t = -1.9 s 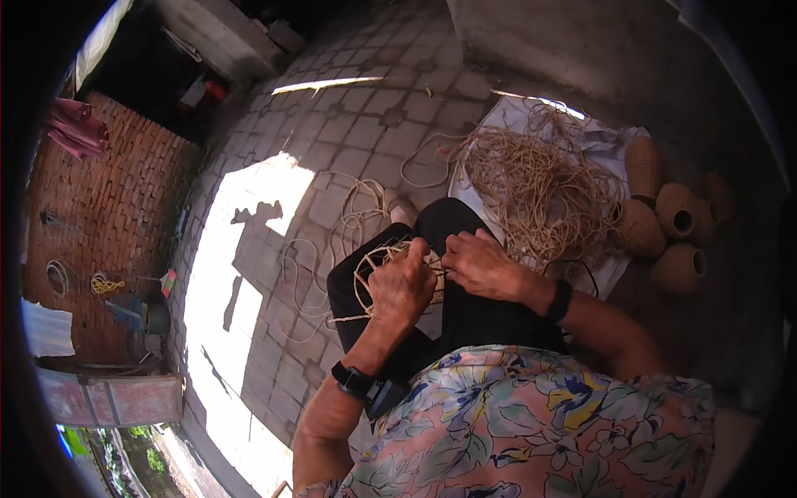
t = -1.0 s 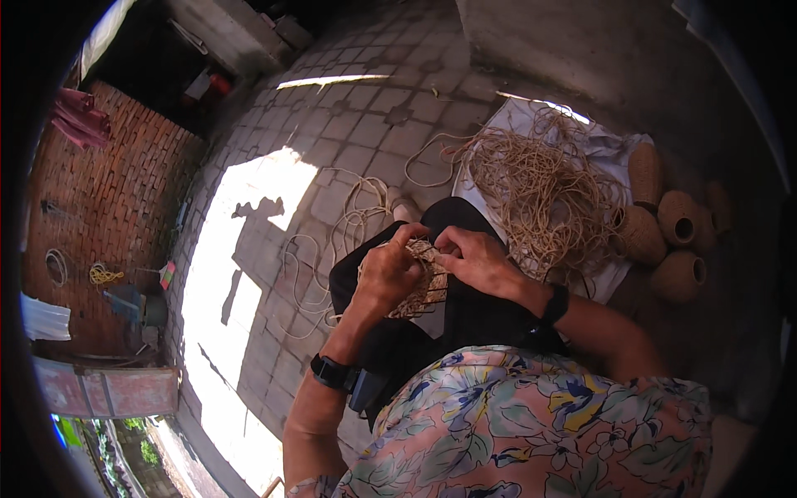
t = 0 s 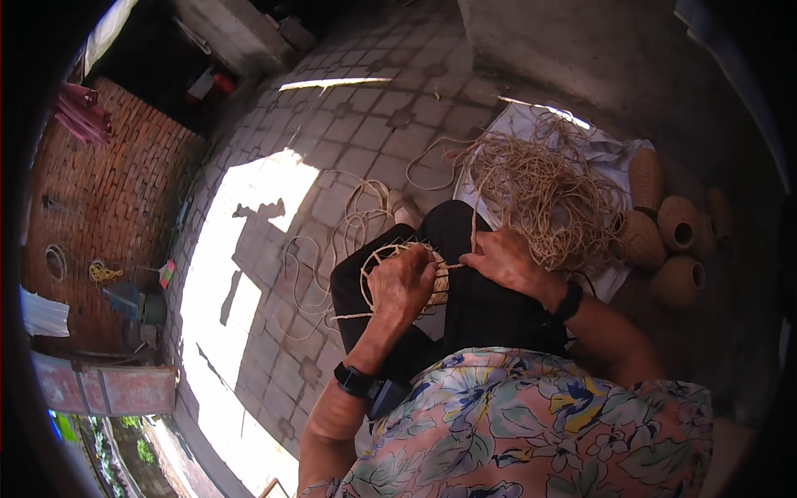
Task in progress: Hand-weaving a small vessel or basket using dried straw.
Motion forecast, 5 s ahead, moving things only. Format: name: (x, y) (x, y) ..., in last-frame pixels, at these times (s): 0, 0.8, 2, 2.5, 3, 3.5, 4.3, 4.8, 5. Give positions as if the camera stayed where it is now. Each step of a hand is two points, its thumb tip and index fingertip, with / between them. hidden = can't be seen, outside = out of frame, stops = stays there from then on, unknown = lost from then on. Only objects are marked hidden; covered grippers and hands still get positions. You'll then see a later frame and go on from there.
partly woven straw basket: (406, 279) (402, 279) (410, 279) (387, 298) (409, 281) (410, 281) (400, 282) (406, 278) (409, 278)
twisted straw strand: (351, 316) (352, 316) hidden (346, 324) (337, 319) (335, 319) (362, 320) (354, 311) (353, 316)
left hand: (431, 267)/(426, 259) (432, 267)/(424, 253) (402, 276)/(405, 258) (354, 279)/(356, 262) (398, 281)/(401, 240) (402, 279)/(406, 230) (340, 345)/(346, 341) (324, 337)/(326, 331) (322, 341)/(325, 334)
right hand: (465, 258)/(481, 251) (445, 274)/(433, 276) (462, 243)/(452, 247) (383, 287)/(375, 280) (428, 266)/(431, 263) (421, 273)/(423, 271) (438, 271)/(415, 262) (433, 258)/(442, 250) (429, 256)/(435, 251)

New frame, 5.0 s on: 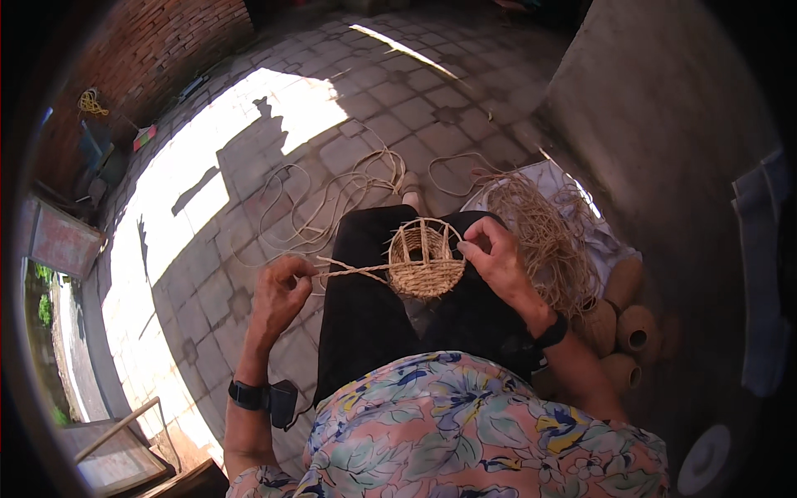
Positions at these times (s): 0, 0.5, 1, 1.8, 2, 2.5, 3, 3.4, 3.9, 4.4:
twisted straw strand: (351, 269) (376, 253) (333, 260) (346, 271) (370, 258) (327, 258) (336, 262) (341, 264) stops
left hand: (305, 280)/(312, 273) (379, 263)/(379, 253) (397, 278)/(396, 265) (314, 286)/(310, 282) (345, 258)/(346, 254) (401, 261)/(395, 265) (402, 262)/(398, 266) (390, 266)/(399, 263) (393, 261)/(396, 266) (374, 265)/(380, 268)
right hand: (457, 248)/(464, 247) (432, 261)/(431, 256) (416, 267)/(415, 261) (451, 269)/(437, 259) (421, 266)/(414, 255) (442, 251)/(447, 249) (405, 238)/(400, 231) (407, 238)/(404, 233) (412, 252)/(404, 236) (438, 241)/(429, 228)

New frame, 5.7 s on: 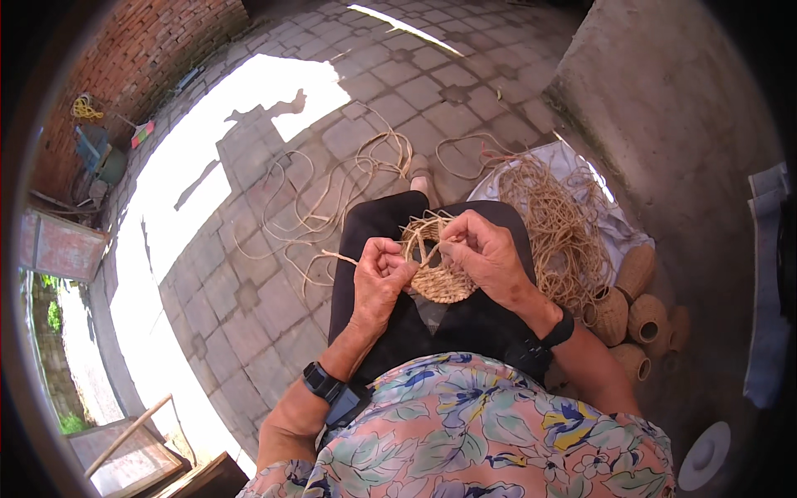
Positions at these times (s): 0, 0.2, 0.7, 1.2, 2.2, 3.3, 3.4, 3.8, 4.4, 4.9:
left hand: (415, 265)/(398, 249) (412, 264)/(397, 249) (413, 262)/(399, 247) (405, 262)/(404, 247) (448, 261)/(444, 255) (442, 254)/(436, 260) (442, 254)/(435, 258) (448, 254)/(444, 258) (441, 265)/(438, 249) (451, 230)/(452, 222)
right hand: (444, 247)/(445, 241) (420, 239)/(417, 235) (419, 250)/(420, 244) (440, 262)/(435, 232) (465, 249)/(472, 242) (453, 246)/(456, 211) (453, 244)/(462, 204) (459, 247)/(464, 213) (463, 265)/(467, 261) (466, 271)/(466, 265)

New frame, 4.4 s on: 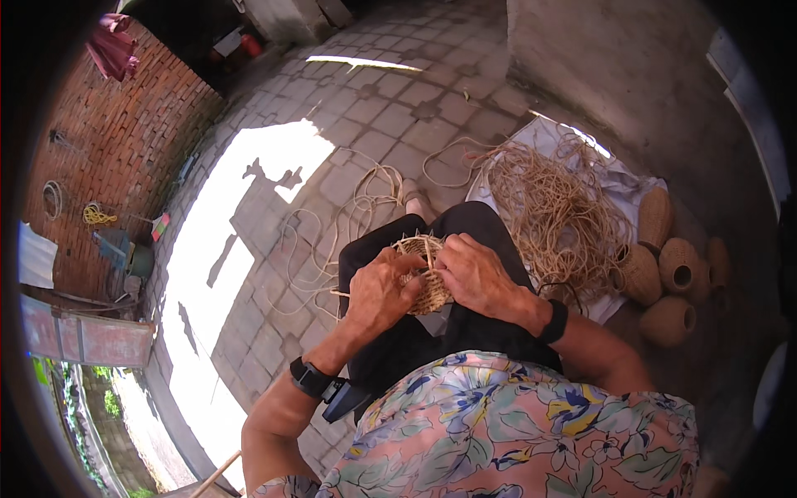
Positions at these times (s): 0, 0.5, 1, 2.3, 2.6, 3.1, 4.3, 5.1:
partly woven straw basket: (421, 275) (423, 282) (418, 285) (428, 282) (429, 278) (416, 245) (408, 275) (378, 293)
twisted straw strand: (340, 294) (339, 294) (373, 301) (377, 305) (378, 305) hidden hidden hidden
left hand: (424, 280)/(420, 265) (423, 246)/(422, 238) (421, 246)/(423, 240) (426, 246)/(424, 244) (436, 243)/(423, 244) (369, 236)/(373, 226) (381, 329)/(373, 303) (346, 304)/(324, 292)
right hand: (446, 273)/(448, 269) (449, 278)/(447, 273) (450, 284)/(447, 281) (462, 260)/(461, 256) (458, 325)/(462, 315) (445, 272)/(435, 283) (442, 261)/(442, 250) (546, 279)/(546, 280)

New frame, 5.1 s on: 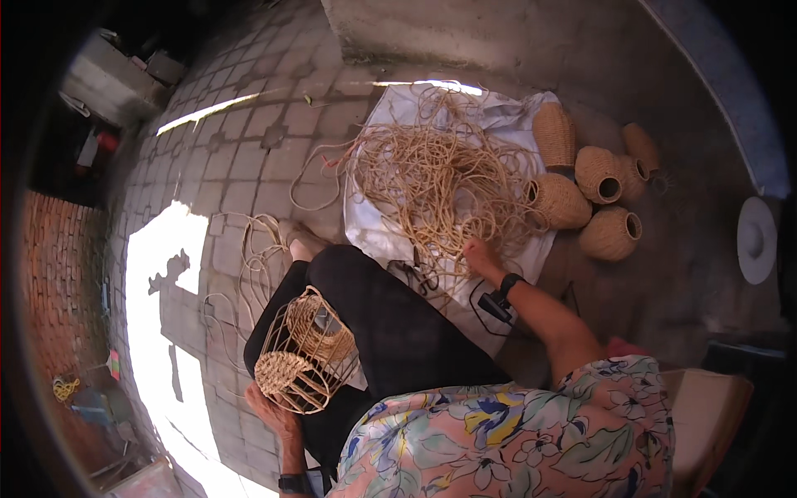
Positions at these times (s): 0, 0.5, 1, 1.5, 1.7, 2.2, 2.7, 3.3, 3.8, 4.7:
long straw cord: (461, 255) (437, 254) (353, 338) (274, 309) (316, 305) (358, 284) (392, 275) (362, 453) (265, 387) (363, 355)
left hand: (280, 388)/(259, 382) (274, 380)/(264, 377) (328, 424)/(304, 395) (181, 434)/(194, 432) (173, 438)/(182, 436) (188, 462)/(194, 464) (181, 483)/(183, 479) (170, 420)/(203, 420) (191, 403)/(213, 392) (290, 377)/(292, 367)
right hand: (465, 252)/(466, 253) (433, 258)/(441, 263) (340, 424)/(338, 411) (466, 144)/(465, 131) (470, 168)/(473, 137) (478, 175)/(479, 172) (646, 23)/(643, 1) (319, 417)/(305, 402) (328, 377)/(313, 356) (383, 280)/(365, 255)

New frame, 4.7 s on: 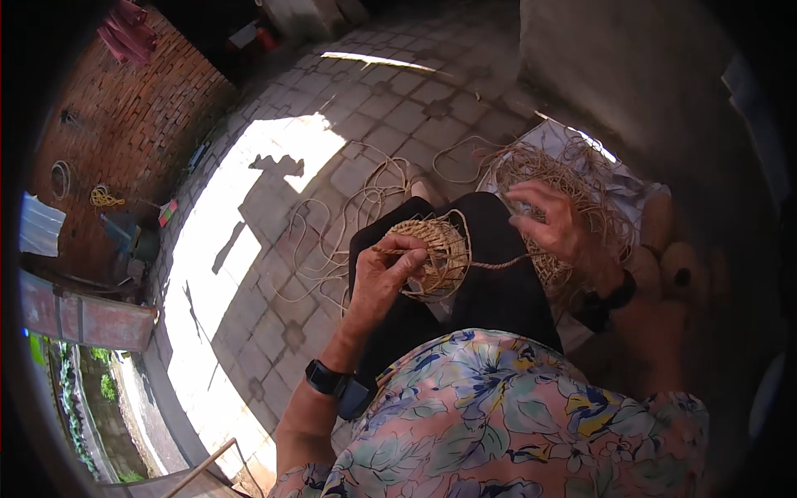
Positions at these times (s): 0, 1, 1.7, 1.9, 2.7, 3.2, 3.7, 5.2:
partly woven straw basket: (427, 256) (437, 241) stops
long straw cord: (488, 264) (454, 243) (453, 240) (451, 235) (452, 235) (446, 241) (444, 242) (406, 234)
left hand: (417, 250)/(420, 248) (416, 260)/(421, 255) (415, 245)/(409, 243) (421, 244)/(414, 241) (425, 249)/(418, 249) (416, 253)/(408, 255) (417, 254)/(412, 255) (412, 285)/(411, 279)
right hand: (526, 222)/(522, 199) (486, 242)/(473, 249) (474, 255)/(467, 256) (468, 255)/(460, 258) (473, 248)/(463, 250) (471, 249)/(461, 253) (468, 255)/(461, 259) (438, 194)/(434, 190)

